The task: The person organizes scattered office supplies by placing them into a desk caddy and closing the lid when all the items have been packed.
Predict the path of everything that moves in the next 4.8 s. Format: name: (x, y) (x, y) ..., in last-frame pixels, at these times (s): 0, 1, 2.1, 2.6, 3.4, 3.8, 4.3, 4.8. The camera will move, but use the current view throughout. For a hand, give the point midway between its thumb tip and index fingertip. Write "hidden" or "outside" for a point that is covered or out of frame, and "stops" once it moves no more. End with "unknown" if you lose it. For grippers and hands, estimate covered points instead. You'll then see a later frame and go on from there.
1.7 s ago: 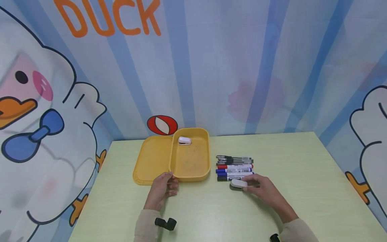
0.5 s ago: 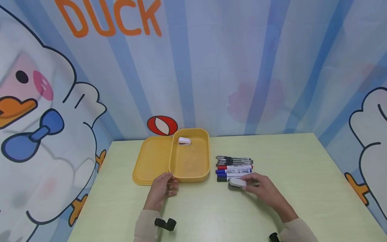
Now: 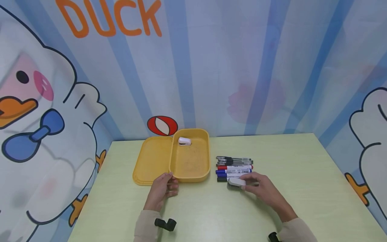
white and gray mini stapler: (236, 183) (229, 172) (216, 161) (210, 155) (199, 146) (195, 142) (192, 139) (193, 138)
right hand: (237, 177) (229, 167) (217, 158) (212, 152) (200, 143) (197, 141) (194, 137) (194, 135)

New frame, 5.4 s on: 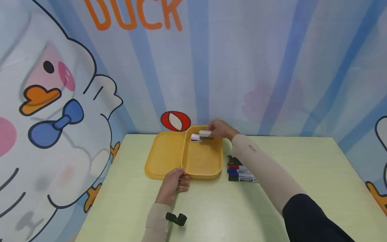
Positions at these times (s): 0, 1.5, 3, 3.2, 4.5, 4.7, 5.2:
right hand: (208, 133) (207, 132) (239, 157) (245, 161) (260, 176) stops

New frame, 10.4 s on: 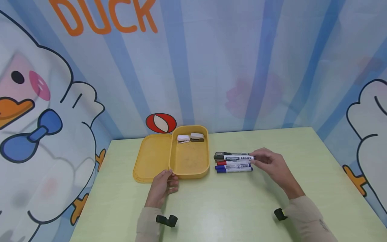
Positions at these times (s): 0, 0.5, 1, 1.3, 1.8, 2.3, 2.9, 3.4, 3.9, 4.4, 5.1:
black-capped whiteboard marker: (234, 157) (228, 153) (220, 151) (215, 149) (208, 147) (201, 144) (194, 143) (190, 145) (184, 146) (178, 157) (177, 156)
right hand: (246, 156) (240, 152) (232, 149) (227, 147) (219, 145) (209, 143) (196, 142) (191, 144) (185, 147) (179, 156) (184, 154)

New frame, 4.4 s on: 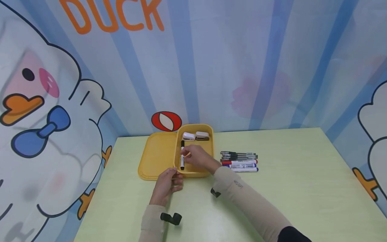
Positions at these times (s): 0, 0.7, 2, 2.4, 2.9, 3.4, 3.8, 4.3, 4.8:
right hand: (183, 154) (189, 153) (213, 154) (225, 159) (240, 163) (251, 164) stops

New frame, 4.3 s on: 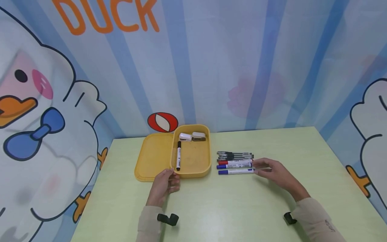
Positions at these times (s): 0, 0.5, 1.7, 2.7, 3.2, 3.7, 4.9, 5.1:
blue-capped whiteboard marker: (236, 171) (236, 171) (237, 171) (236, 172) (236, 172) (236, 171) (238, 157) (238, 154)
right hand: (248, 163) (248, 164) (248, 167) (246, 170) (245, 168) (246, 168) (247, 157) (247, 154)

